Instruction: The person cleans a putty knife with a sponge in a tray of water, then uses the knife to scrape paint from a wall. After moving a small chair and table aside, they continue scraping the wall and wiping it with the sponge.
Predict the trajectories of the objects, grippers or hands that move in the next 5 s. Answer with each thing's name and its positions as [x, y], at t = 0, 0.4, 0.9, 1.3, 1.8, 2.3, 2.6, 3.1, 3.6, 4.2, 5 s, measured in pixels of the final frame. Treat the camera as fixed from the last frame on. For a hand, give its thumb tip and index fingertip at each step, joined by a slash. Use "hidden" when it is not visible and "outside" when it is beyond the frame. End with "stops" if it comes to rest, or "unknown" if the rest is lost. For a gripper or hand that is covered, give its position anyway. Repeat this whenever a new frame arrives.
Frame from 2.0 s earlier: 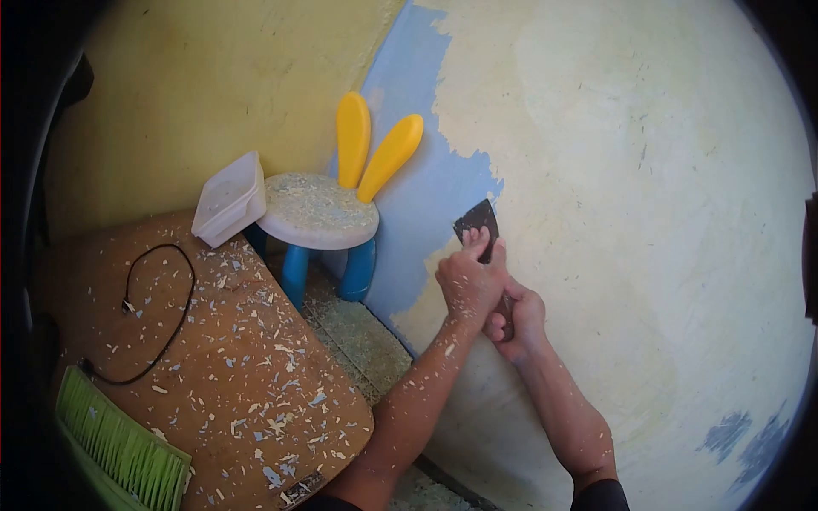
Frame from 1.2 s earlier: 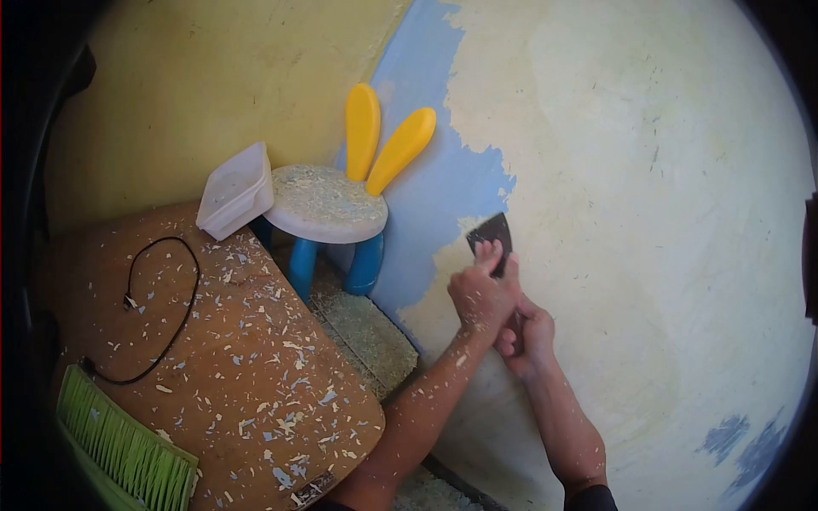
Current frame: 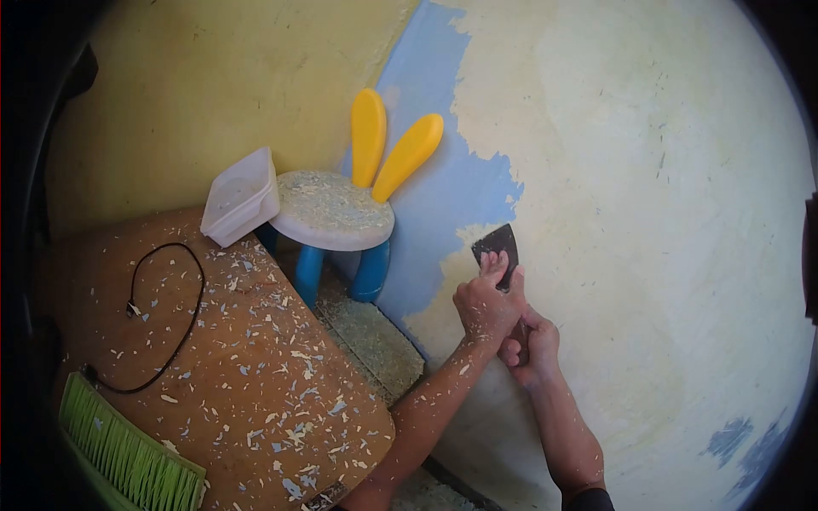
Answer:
putty knife with dark blade: [505, 277] [500, 276] [479, 269] [483, 277] [500, 281] [478, 266] [488, 271] [477, 282] [478, 283] [493, 284] [550, 380]
left hand: [519, 271]/[500, 254] [514, 267]/[495, 253] [499, 260]/[482, 248] [498, 262]/[481, 250] [515, 271]/[498, 253] [495, 252]/[478, 240] [502, 264]/[483, 251] [491, 272]/[473, 258] [494, 269]/[473, 254] [509, 271]/[491, 260] [522, 261]/[498, 236]
right hand: [526, 298]/[513, 314] [524, 293]/[511, 311] [508, 289]/[494, 307] [508, 292]/[494, 313] [515, 302]/[502, 324] [499, 288]/[488, 310] [506, 294]/[493, 308] [497, 303]/[485, 323] [496, 299]/[481, 321] [511, 328]/[489, 346] [566, 403]/[536, 410]

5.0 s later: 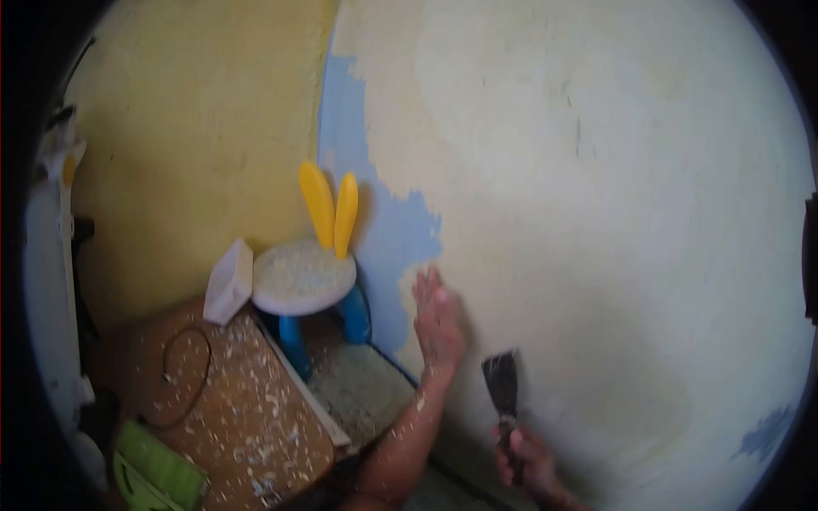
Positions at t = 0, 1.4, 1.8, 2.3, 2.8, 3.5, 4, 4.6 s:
putty knife with dark blade: [505, 408] [573, 4] [484, 102] [451, 200] [457, 199] [450, 209] [458, 242] [446, 229]
left hand: [448, 293]/[431, 270] [381, 20]/[348, 126] [500, 100]/[495, 134] [454, 202]/[464, 213] [453, 214]/[464, 221] [450, 208]/[459, 217] [460, 239]/[471, 243] [451, 233]/[458, 241]
right hand: [519, 433]/[496, 438] outside [505, 74]/[488, 88] [464, 187]/[463, 218] [464, 172]/[461, 206] [463, 199]/[468, 248] [467, 244]/[469, 286] [449, 221]/[458, 268]

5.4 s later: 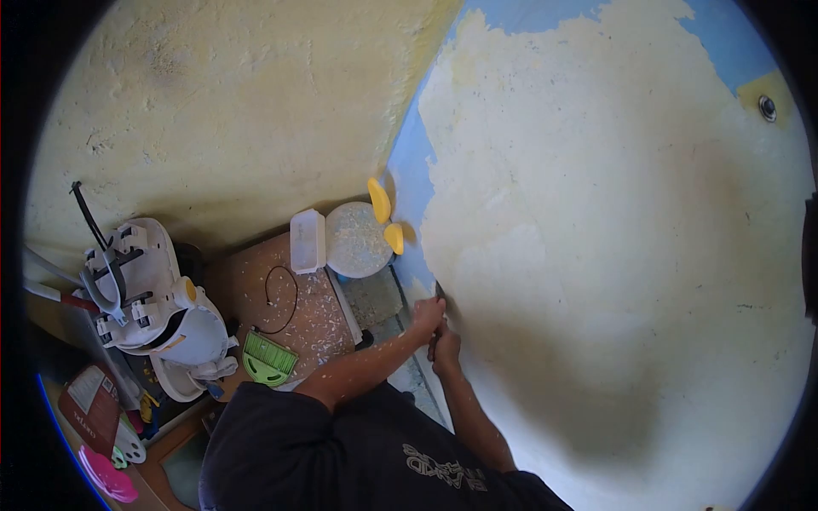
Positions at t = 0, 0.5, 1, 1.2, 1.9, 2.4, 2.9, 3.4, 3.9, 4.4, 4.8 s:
putty knife with dark blade: [440, 301] [435, 301] [434, 298] [435, 299] [435, 311] [426, 312] [435, 320] [429, 312] stops
left hand: [440, 302]/[442, 301] [437, 297]/[439, 296] [436, 293]/[439, 294] [434, 302]/[437, 299] [434, 314]/[437, 315] [430, 304]/[434, 304] [435, 314]/[439, 310] [426, 311]/[431, 310] [426, 299]/[429, 299] [424, 294]/[427, 296] [429, 301]/[434, 300]
right hand: [445, 316]/[427, 327] [439, 316]/[423, 334] [439, 309]/[424, 322] [440, 320]/[426, 337] [434, 327]/[422, 343] [434, 317]/[425, 331] [434, 330]/[426, 337] [430, 313]/[422, 326] [430, 302]/[422, 318] [430, 298]/[422, 316] [426, 312]/[424, 323]

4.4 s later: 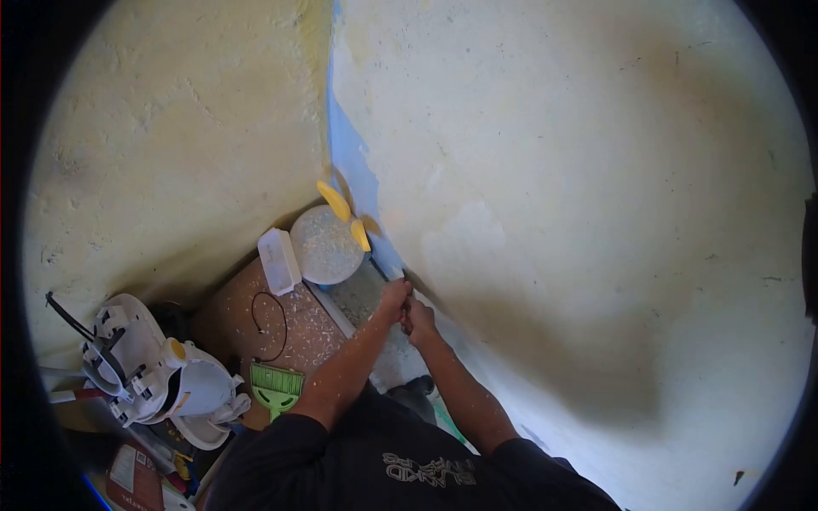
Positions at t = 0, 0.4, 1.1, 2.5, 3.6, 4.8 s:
putty knife with dark blade: [406, 295] [412, 298] [411, 298] [409, 293] [403, 287] [396, 280]
left hand: [406, 283]/[410, 284] [412, 291]/[417, 288] [408, 285]/[412, 291] [412, 293]/[418, 288] [406, 280]/[411, 277] [400, 271]/[400, 265]
right hand: [409, 289]/[406, 309] [409, 305]/[410, 317] [403, 311]/[405, 319] [411, 291]/[406, 311] [400, 291]/[401, 302] [398, 279]/[396, 296]

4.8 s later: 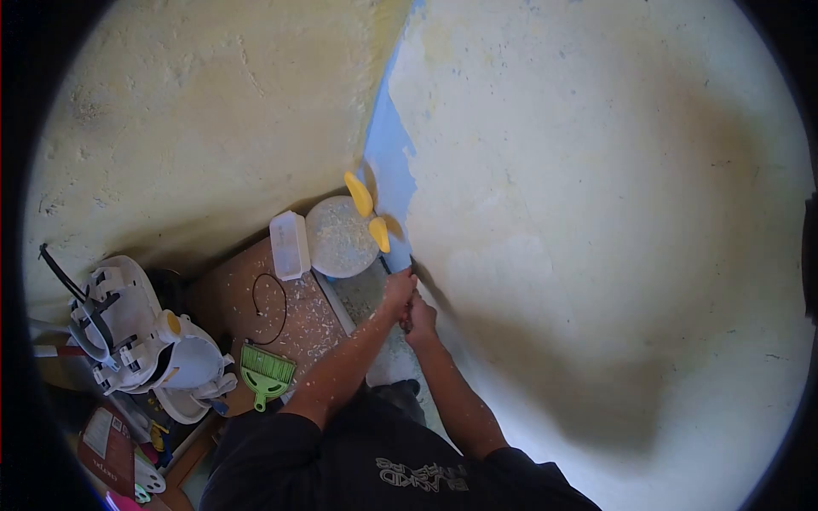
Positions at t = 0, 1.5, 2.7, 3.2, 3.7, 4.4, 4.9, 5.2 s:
putty knife with dark blade: [410, 286] [419, 302] [415, 292] [410, 290] [411, 293] [406, 291] [410, 285] [415, 285]
left hand: [416, 278]/[415, 270] [419, 296]/[417, 287] [415, 288]/[417, 282] [412, 284]/[413, 278] [410, 290]/[411, 286] [408, 287]/[409, 281] [411, 281]/[410, 274] [415, 281]/[414, 273]
right hand: [414, 286]/[410, 303] [419, 304]/[412, 313] [416, 294]/[413, 313] [413, 287]/[407, 306] [405, 297]/[402, 308] [403, 292]/[402, 305] [406, 292]/[406, 301] [412, 290]/[407, 306]

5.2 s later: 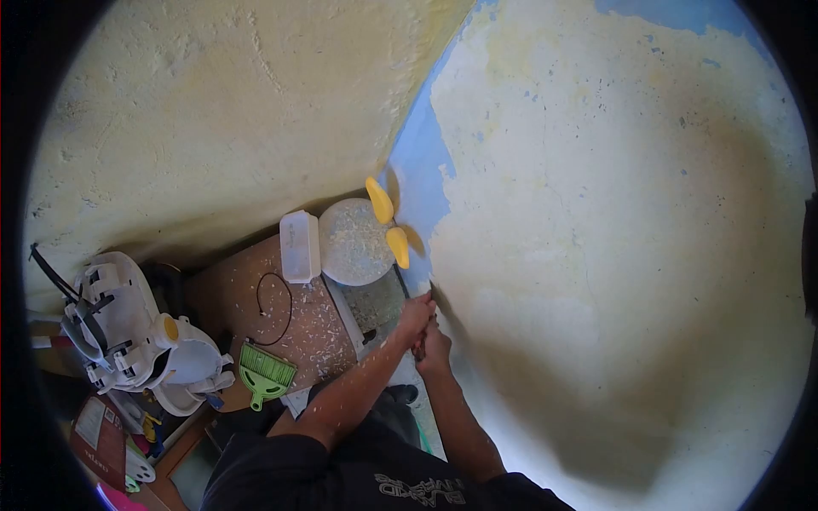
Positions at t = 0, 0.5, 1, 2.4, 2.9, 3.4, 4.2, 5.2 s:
putty knife with dark blade: [431, 305] [418, 298] [424, 305] [461, 424] [456, 457] [460, 462] [436, 346] [435, 303]
left hand: [432, 300]/[431, 290] [422, 291]/[423, 284] [424, 301]/[429, 292] [379, 387]/[375, 352] [388, 471]/[390, 444] [389, 483]/[397, 451] [432, 364]/[430, 330] [435, 313]/[433, 289]
right hand: [428, 312]/[421, 328] [413, 305]/[413, 315] [423, 305]/[414, 320] [452, 434]/[451, 436] [453, 464]/[440, 465] [458, 468]/[443, 467] [438, 367]/[416, 372] [437, 324]/[420, 318]

